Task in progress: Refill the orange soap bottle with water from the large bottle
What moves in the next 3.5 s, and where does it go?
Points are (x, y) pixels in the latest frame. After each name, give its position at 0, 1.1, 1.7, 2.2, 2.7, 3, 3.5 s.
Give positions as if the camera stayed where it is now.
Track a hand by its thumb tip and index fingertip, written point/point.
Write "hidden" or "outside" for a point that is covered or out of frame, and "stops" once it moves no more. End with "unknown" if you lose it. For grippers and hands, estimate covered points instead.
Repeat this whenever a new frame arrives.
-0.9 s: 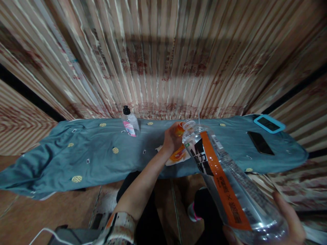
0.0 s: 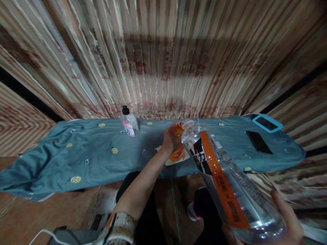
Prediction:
right hand: (219, 214)/(280, 201) (217, 215)/(282, 201) (220, 213)/(287, 201) (217, 213)/(282, 200) (216, 215)/(284, 201) (220, 215)/(284, 202) (217, 213)/(281, 200)

